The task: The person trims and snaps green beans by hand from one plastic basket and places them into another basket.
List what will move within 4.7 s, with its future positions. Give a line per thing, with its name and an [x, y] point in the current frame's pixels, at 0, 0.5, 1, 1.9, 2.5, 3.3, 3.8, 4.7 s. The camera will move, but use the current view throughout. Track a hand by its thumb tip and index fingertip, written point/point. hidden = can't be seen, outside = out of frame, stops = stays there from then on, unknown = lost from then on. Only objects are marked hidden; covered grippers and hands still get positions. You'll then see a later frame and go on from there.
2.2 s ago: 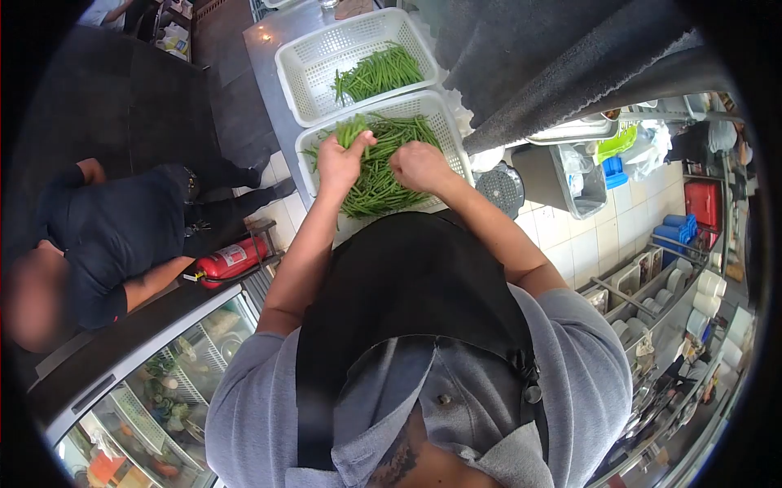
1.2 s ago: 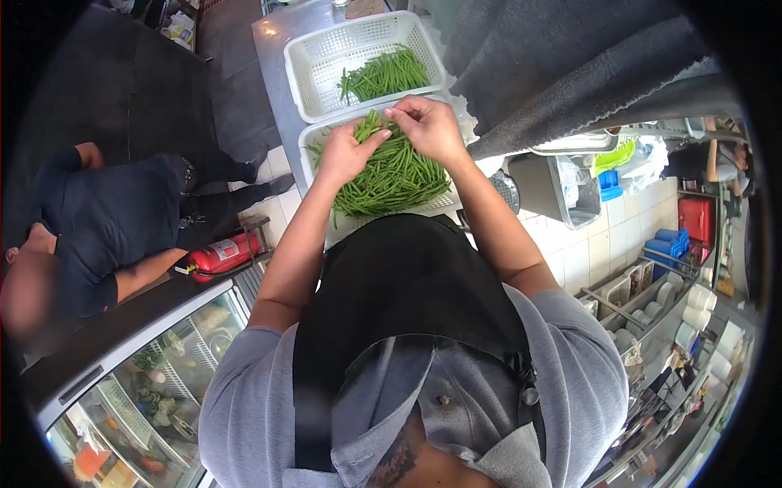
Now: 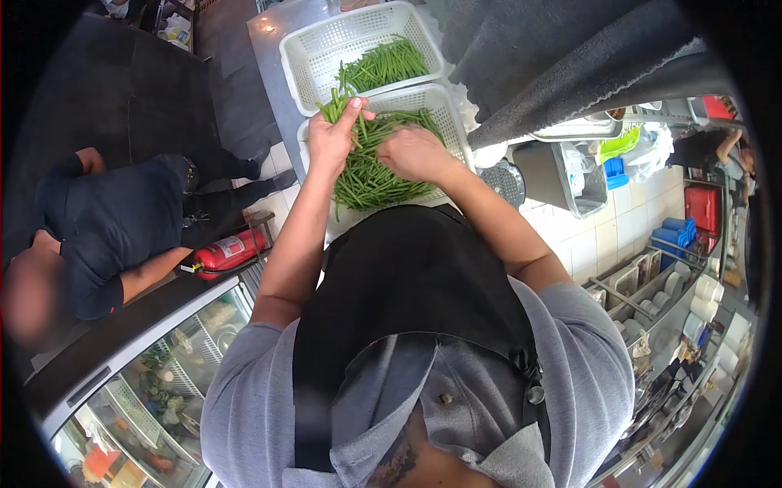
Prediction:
bunch of green beans: [336, 110] [315, 126] [355, 121] [332, 106] [341, 117] [334, 124] [365, 115] [328, 105]
left hand: [358, 98]/[365, 102] [330, 112]/[338, 122] [375, 124]/[362, 116] [351, 94]/[353, 96] [367, 108]/[359, 107] [356, 120]/[353, 123] [394, 116]/[385, 111] [349, 90]/[351, 91]
right hand: [381, 159]/[389, 155] [369, 147]/[369, 143] [381, 109]/[379, 108] [383, 127]/[380, 126] [384, 114]/[380, 122] [389, 109]/[390, 108] [398, 91]/[392, 94] [386, 134]/[385, 128]

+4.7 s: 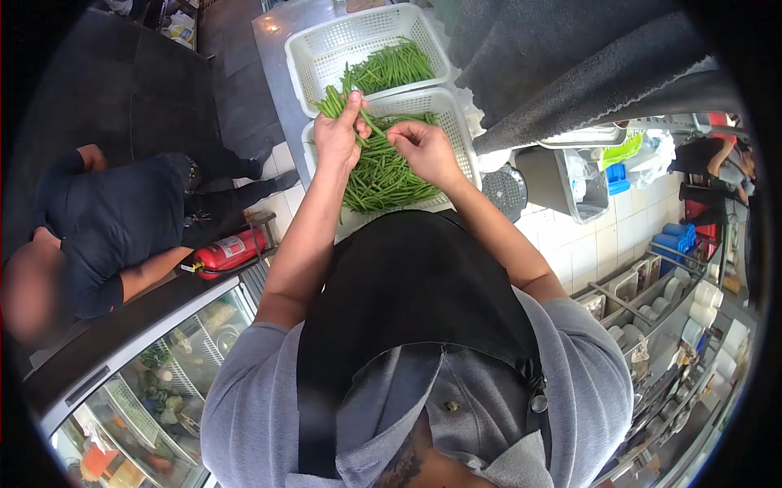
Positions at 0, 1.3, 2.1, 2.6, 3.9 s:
bunch of green beans: [335, 107] [337, 126] [367, 130] [374, 127] [323, 123]
left hand: [356, 92]/[358, 94] [358, 126]/[354, 131] [384, 135]/[370, 125] [398, 136]/[384, 133] [335, 112]/[346, 118]
right hand: [392, 138]/[391, 132] [402, 137]/[403, 134] [418, 120]/[416, 116] [396, 112]/[395, 119] [404, 139]/[400, 137]

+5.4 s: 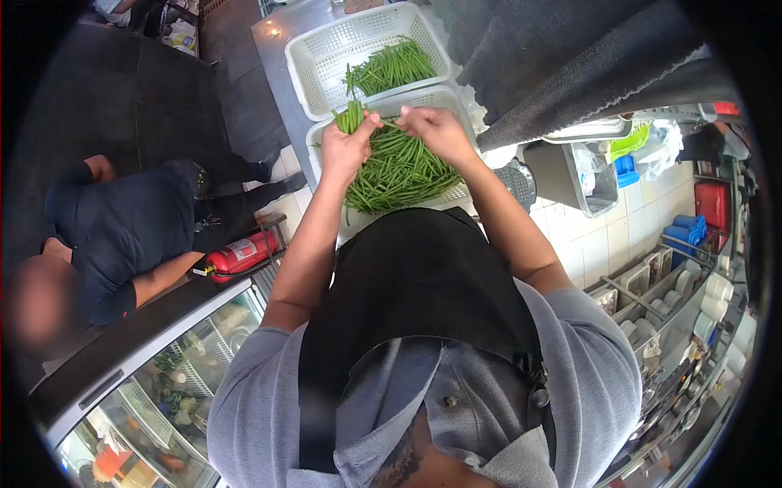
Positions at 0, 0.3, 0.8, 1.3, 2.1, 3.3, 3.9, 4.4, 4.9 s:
bunch of green beans: [349, 120] [347, 120] [326, 122] [337, 134] [369, 131] [329, 114] [324, 127] [309, 132] [357, 135]
left hand: [376, 112]/[374, 117] [374, 114]/[372, 117] [350, 112]/[346, 111] [358, 130]/[362, 130] [391, 132]/[387, 133] [340, 98]/[348, 98] [338, 120]/[347, 121] [322, 122]/[337, 126] [377, 139]/[372, 136]
right hand: [404, 114]/[403, 117] [400, 122]/[397, 124] [386, 140]/[384, 138] [391, 130]/[386, 127] [401, 112]/[395, 115] [393, 119]/[388, 118] [387, 148]/[378, 147] [380, 146]/[371, 146] [386, 124]/[379, 118]

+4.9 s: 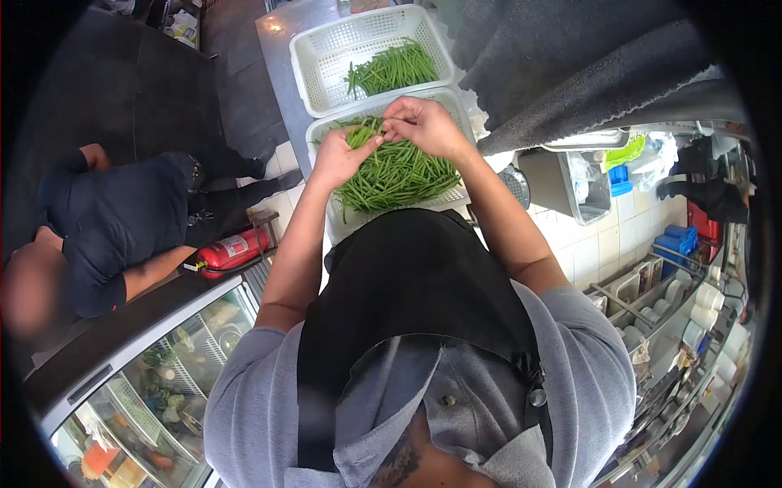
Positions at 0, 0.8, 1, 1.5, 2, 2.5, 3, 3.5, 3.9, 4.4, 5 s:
bunch of green beans: [359, 134] [346, 122] [341, 122] [335, 122] [321, 126] [331, 127] [384, 133] [358, 113] [359, 113] [355, 113] [353, 111]
left hand: [380, 139]/[374, 136] [373, 111]/[372, 113] [368, 110]/[370, 112] [358, 112]/[364, 117] [344, 116]/[348, 122] [354, 122]/[359, 126] [397, 140]/[386, 129] [389, 111]/[394, 114] [388, 107]/[391, 107] [382, 105]/[384, 107] [378, 101]/[383, 105]
right hand: [390, 124]/[383, 119] [394, 135]/[390, 139] [397, 135]/[390, 137] [408, 147]/[408, 145] [422, 149]/[415, 151] [434, 150]/[435, 151] [418, 130]/[419, 127] [427, 100]/[424, 99] [403, 126]/[401, 116] [398, 128]/[397, 120] [400, 133]/[400, 124]

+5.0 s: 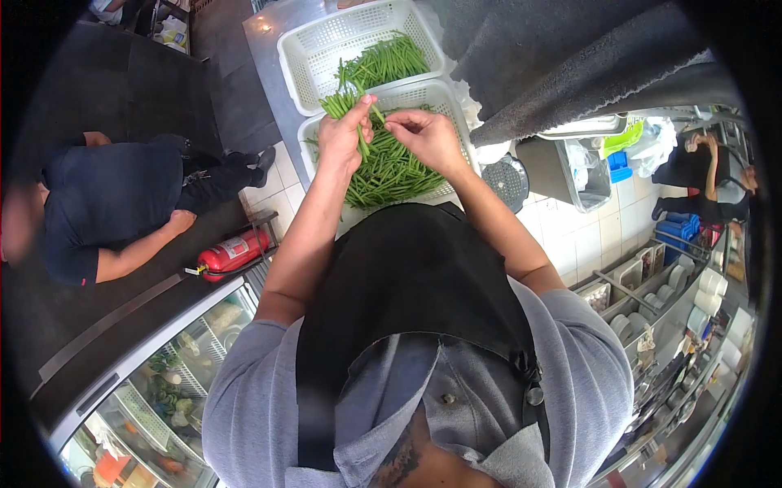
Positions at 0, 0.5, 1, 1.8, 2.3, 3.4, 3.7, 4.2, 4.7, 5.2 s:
bunch of green beans: [342, 107] [346, 110] [353, 112] [338, 110] [319, 124] [380, 139] [378, 132] [368, 126] [340, 115] [318, 122]
left hand: [367, 96]/[372, 100] [368, 101]/[380, 99] [367, 101]/[381, 101] [354, 95]/[364, 89] [332, 108]/[340, 103] [379, 146]/[380, 128] [376, 141]/[379, 123] [393, 124]/[388, 127] [361, 102]/[366, 100] [333, 106]/[337, 105]
right hand: [391, 127]/[391, 118] [432, 134]/[426, 134] [586, 206]/[586, 204] [392, 117]/[386, 113] [376, 129]/[368, 131] [399, 133]/[398, 133] [413, 124]/[410, 121] [409, 104]/[401, 110] [391, 126]/[384, 126] [390, 133]/[385, 130]

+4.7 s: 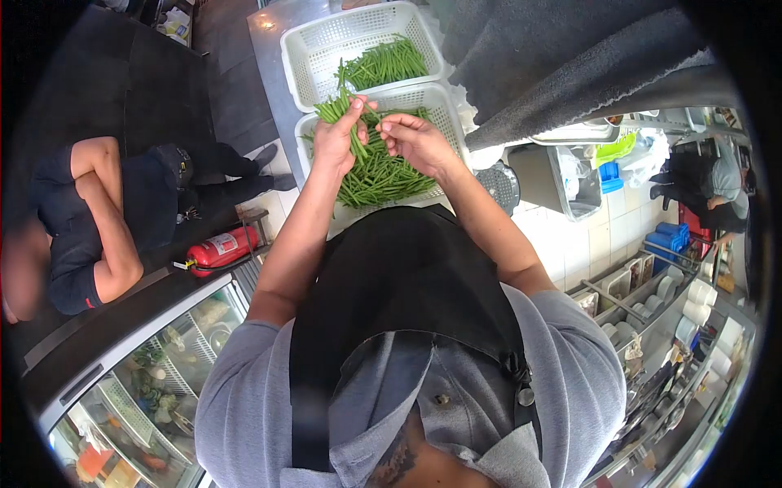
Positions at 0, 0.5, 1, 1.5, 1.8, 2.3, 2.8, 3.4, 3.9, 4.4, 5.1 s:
bunch of green beans: [338, 112] [316, 117] [307, 134] [351, 128] [361, 128] [361, 122] [363, 127] [356, 117] [334, 110] [367, 134] [329, 72]
left hand: [360, 100]/[365, 99] [332, 102]/[336, 102] [328, 127]/[328, 137] [372, 128]/[365, 133] [384, 128]/[372, 129] [386, 116]/[375, 123] [382, 137]/[374, 134] [386, 110]/[386, 110] [351, 93]/[357, 89] [386, 123]/[385, 117] [334, 65]/[325, 72]
right hand: [387, 125]/[381, 125] [386, 133]/[381, 130] [359, 152]/[359, 153] [380, 122]/[378, 118] [390, 119]/[390, 122] [391, 108]/[386, 107] [397, 129]/[393, 122] [404, 100]/[397, 109] [393, 122]/[384, 127] [392, 129]/[384, 136] [403, 169]/[400, 170]

